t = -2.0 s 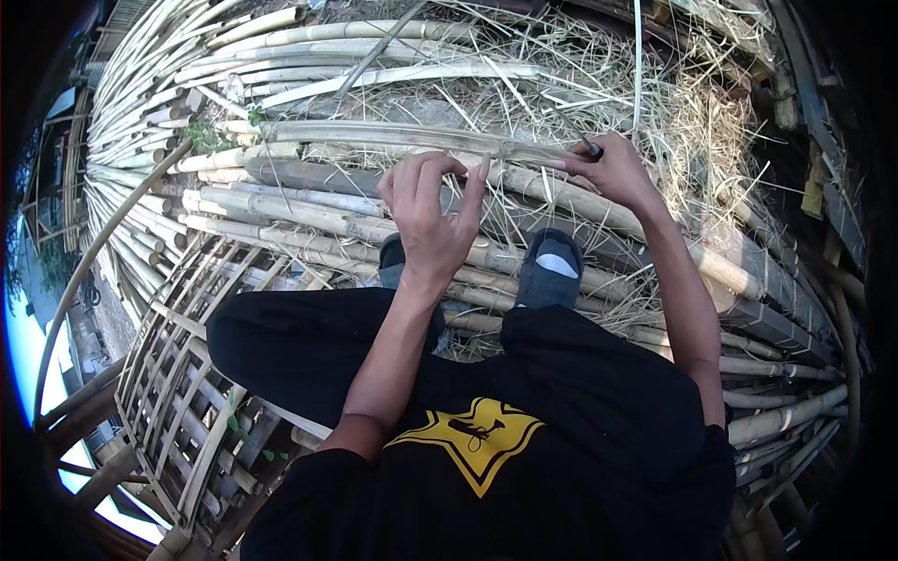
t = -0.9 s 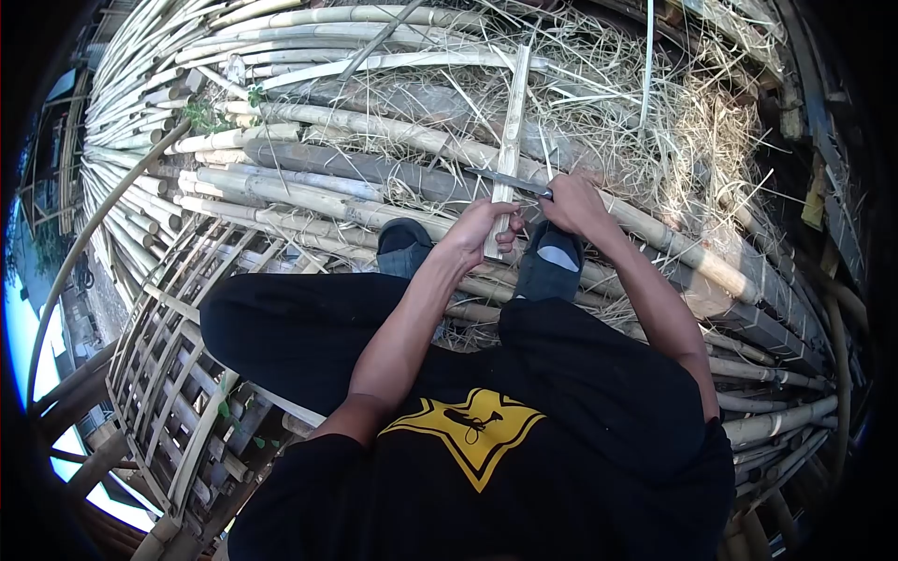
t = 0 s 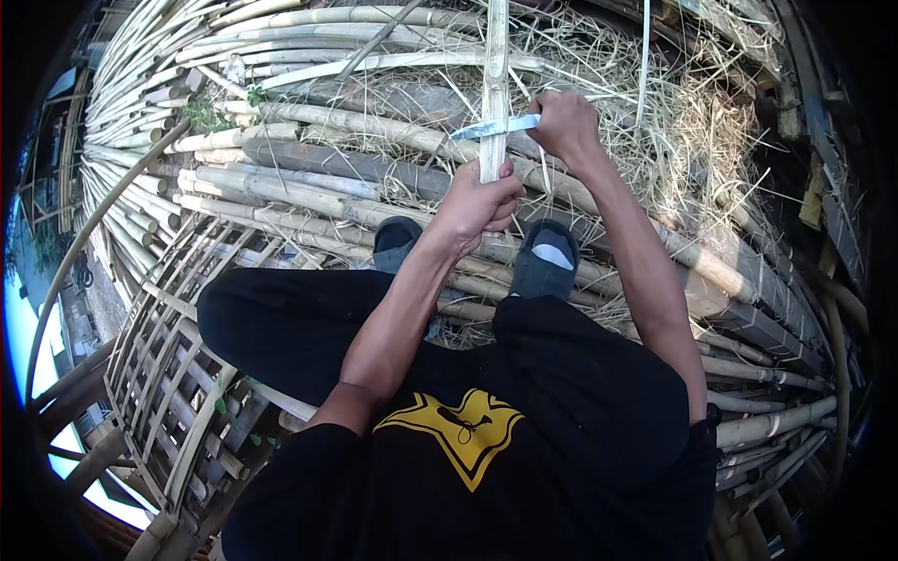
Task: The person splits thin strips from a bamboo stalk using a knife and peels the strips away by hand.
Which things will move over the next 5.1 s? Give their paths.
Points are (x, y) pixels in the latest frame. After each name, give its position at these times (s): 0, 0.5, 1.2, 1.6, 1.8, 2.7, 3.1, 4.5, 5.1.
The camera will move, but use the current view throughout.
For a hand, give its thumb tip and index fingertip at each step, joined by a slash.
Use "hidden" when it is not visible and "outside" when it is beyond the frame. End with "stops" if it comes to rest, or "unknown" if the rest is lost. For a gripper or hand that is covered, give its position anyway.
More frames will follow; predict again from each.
flat split bamboo slat: (495, 84) (426, 85) (484, 90) (485, 93) (514, 102) (501, 92) (526, 101) (523, 89) (592, 159)
knife with black handle: (505, 126) (702, 30) (486, 175) (509, 146) (669, 74) (483, 189) (531, 137) (509, 140) (691, 66)
left hand: (523, 191)/(507, 179) (489, 202)/(464, 199) (508, 227)/(486, 215) (507, 231)/(494, 220) (512, 253)/(501, 241) (518, 220)/(499, 217) (522, 236)/(509, 227) (512, 193)/(507, 200) (530, 267)/(525, 268)
right hand: (533, 118)/(536, 118) (678, 45)/(683, 73) (511, 187)/(518, 191) (537, 146)/(541, 145) (657, 78)/(657, 102) (513, 195)/(526, 189) (561, 126)/(572, 134) (530, 134)/(539, 131) (677, 85)/(679, 97)

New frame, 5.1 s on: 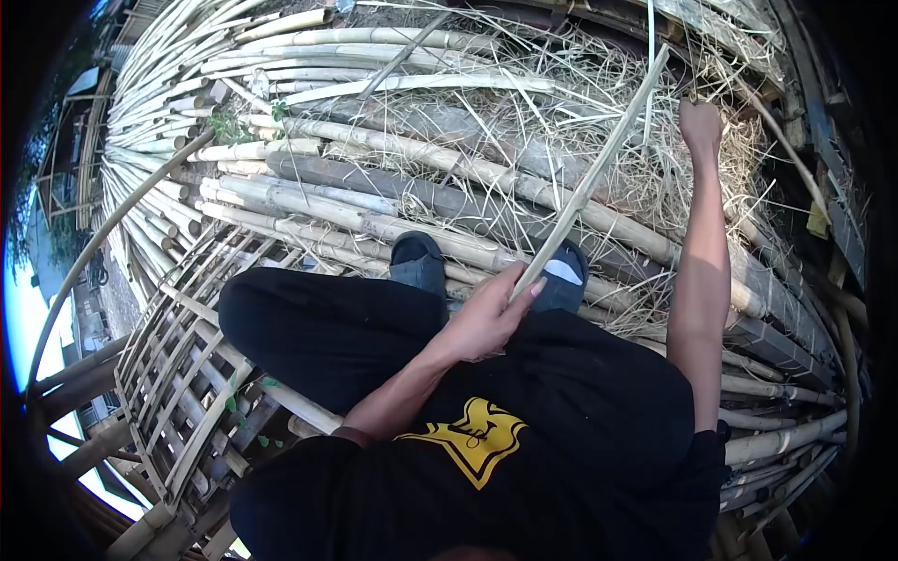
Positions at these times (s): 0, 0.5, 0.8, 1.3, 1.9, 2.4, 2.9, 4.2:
flat split bamboo slat: (595, 174) (478, 110) (495, 114) (500, 121) (496, 119) (507, 131) (495, 130) (490, 117)
knife with black handle: (693, 81) (545, 133) (500, 183) (492, 182) (489, 192) (521, 155) (506, 177) (517, 168)
left hand: (537, 278)/(532, 278) (490, 213)/(498, 226) (500, 213)/(499, 222) (508, 233)/(500, 223) (507, 234)/(497, 225) (515, 243)/(507, 230) (512, 232)/(499, 223) (500, 222)/(488, 219)
right hand: (680, 101)/(683, 114) (547, 162)/(567, 176) (525, 195)/(534, 198) (517, 191)/(528, 186) (518, 198)/(527, 193) (543, 158)/(557, 153) (526, 205)/(533, 207) (530, 191)/(551, 202)

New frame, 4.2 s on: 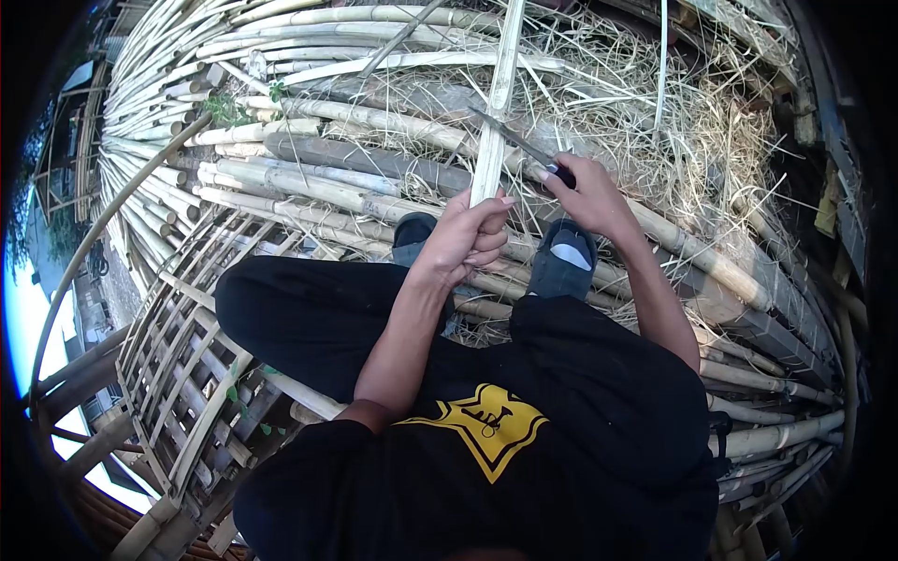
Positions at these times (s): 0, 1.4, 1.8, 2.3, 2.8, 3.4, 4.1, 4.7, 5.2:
flat split bamboo slat: (501, 95) (503, 100) (516, 106) (493, 102) (490, 96) (485, 92) (517, 105) (510, 105) (524, 122)
knife with black handle: (528, 149) (521, 144) (508, 205) (493, 174) (517, 150) (490, 159) (506, 160) (490, 201) (524, 156)
left hand: (510, 205)/(498, 202) (511, 232)/(493, 217) (517, 241)/(501, 226) (505, 221)/(486, 209) (502, 217)/(482, 208) (505, 219)/(482, 208) (524, 231)/(505, 224) (510, 228)/(502, 222) (506, 240)/(501, 233)
right hand: (541, 174)/(563, 185) (549, 174)/(564, 174) (541, 209)/(556, 195) (526, 189)/(547, 193) (527, 175)/(531, 184) (516, 187)/(527, 184) (542, 188)/(555, 187) (522, 208)/(540, 198) (546, 156)/(570, 151)

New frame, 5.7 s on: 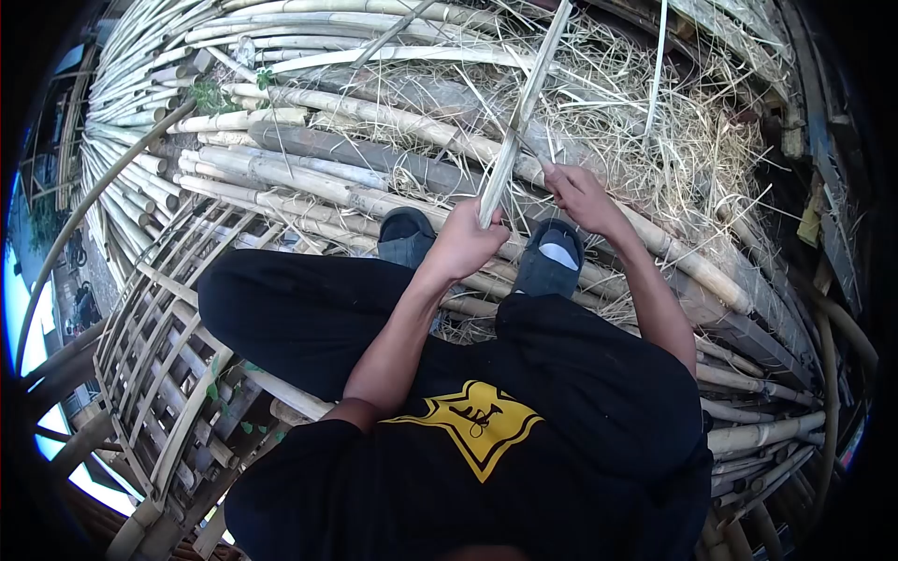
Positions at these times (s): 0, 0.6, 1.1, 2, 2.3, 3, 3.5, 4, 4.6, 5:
flat split bamboo slat: (523, 112) (523, 112) (520, 108) (515, 108) (556, 123) (532, 115) (548, 125) (559, 132) (547, 107) (556, 135)
knife with black handle: (533, 151) (666, 54) (485, 206) (537, 142) (735, 96) (510, 191) (544, 154) (558, 163) (544, 139) (558, 162)
left hand: (502, 231)/(496, 226) (505, 231)/(496, 228) (492, 227)/(489, 225) (489, 216)/(488, 217) (515, 242)/(515, 236) (513, 240)/(511, 237) (515, 243)/(510, 238) (527, 254)/(518, 248) (526, 238)/(517, 233) (524, 249)/(518, 243)
right hand: (539, 171)/(551, 196) (673, 85)/(668, 105) (517, 221)/(533, 216) (558, 164)/(578, 163) (731, 110)/(720, 126) (533, 201)/(544, 210) (569, 148)/(579, 159) (578, 162)/(578, 155) (558, 158)/(569, 166) (583, 147)/(590, 146)

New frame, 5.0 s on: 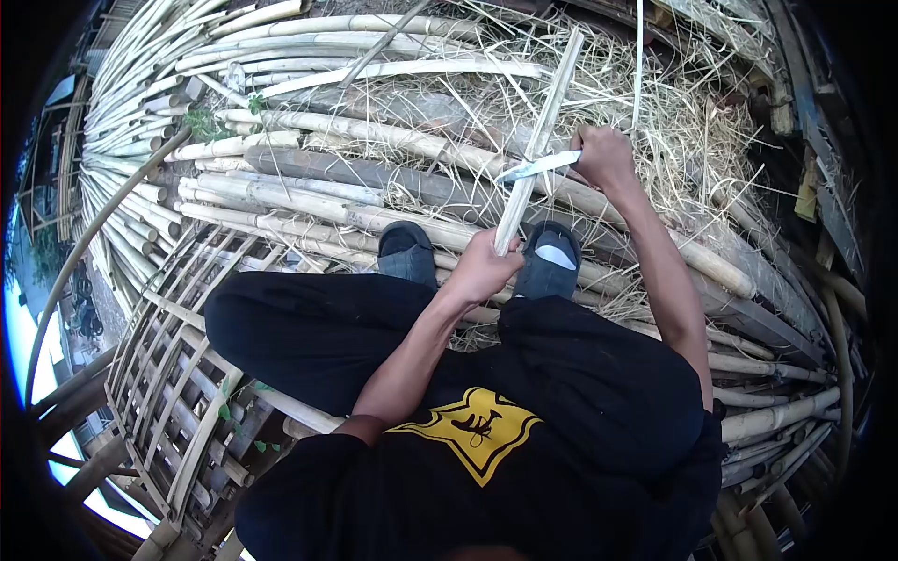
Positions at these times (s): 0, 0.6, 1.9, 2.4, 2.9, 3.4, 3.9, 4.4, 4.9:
flat split bamboo slat: (540, 137) (523, 124) (552, 139) (546, 136) (572, 127) (508, 170) (486, 163) (483, 173) (516, 187)
knife with black handle: (546, 164) (619, 90) (630, 113) (612, 111) (617, 118) (528, 152) (485, 156) (490, 148) (646, 44)
left hand: (519, 253)/(511, 248) (510, 258)/(500, 255) (526, 270)/(516, 266) (526, 267)/(509, 261) (533, 229)/(520, 223) (522, 199)/(512, 216) (507, 176)/(502, 191) (505, 182)/(499, 192) (537, 225)/(524, 245)
right hand: (570, 147)/(577, 146) (613, 106)/(613, 123) (639, 140)/(642, 157) (580, 123)/(578, 136) (570, 129)/(569, 139) (550, 171)/(561, 180) (531, 154)/(542, 146) (529, 139)/(539, 133) (651, 66)/(657, 72)

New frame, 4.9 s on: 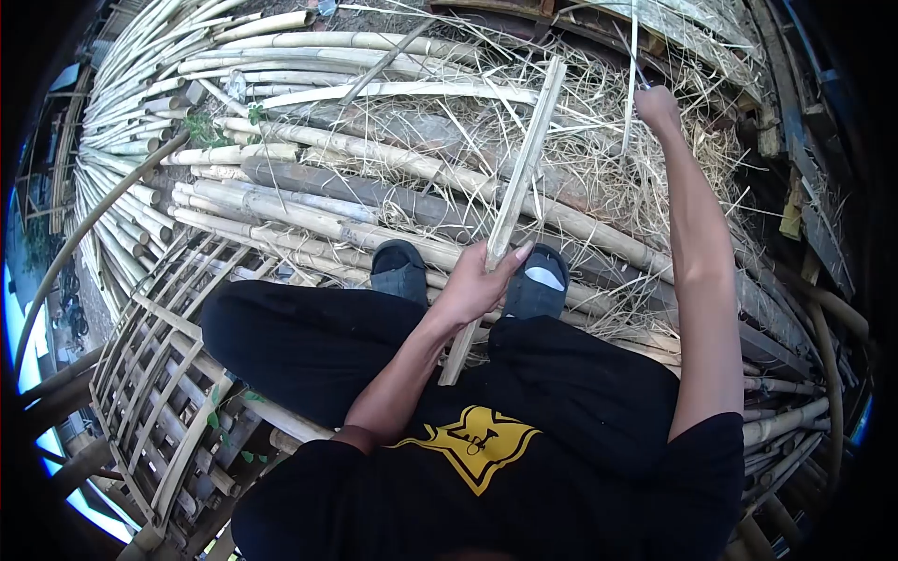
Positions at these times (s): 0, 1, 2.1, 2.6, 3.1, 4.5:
flat split bamboo slat: (511, 210) (501, 190) (488, 204) (523, 217) (479, 203) (485, 208)
knife with black handle: (638, 73) (521, 166) (506, 136) (646, 61) (511, 141) (493, 171)
left hand: (529, 247)/(517, 266) (501, 230)/(486, 240) (501, 227)/(496, 242) (519, 257)/(509, 269) (496, 218)/(487, 242) (506, 247)/(493, 239)
right hand: (642, 94)/(648, 100) (557, 165)/(566, 163) (549, 152)/(555, 152) (654, 91)/(658, 94) (541, 163)/(550, 166) (534, 165)/(544, 163)

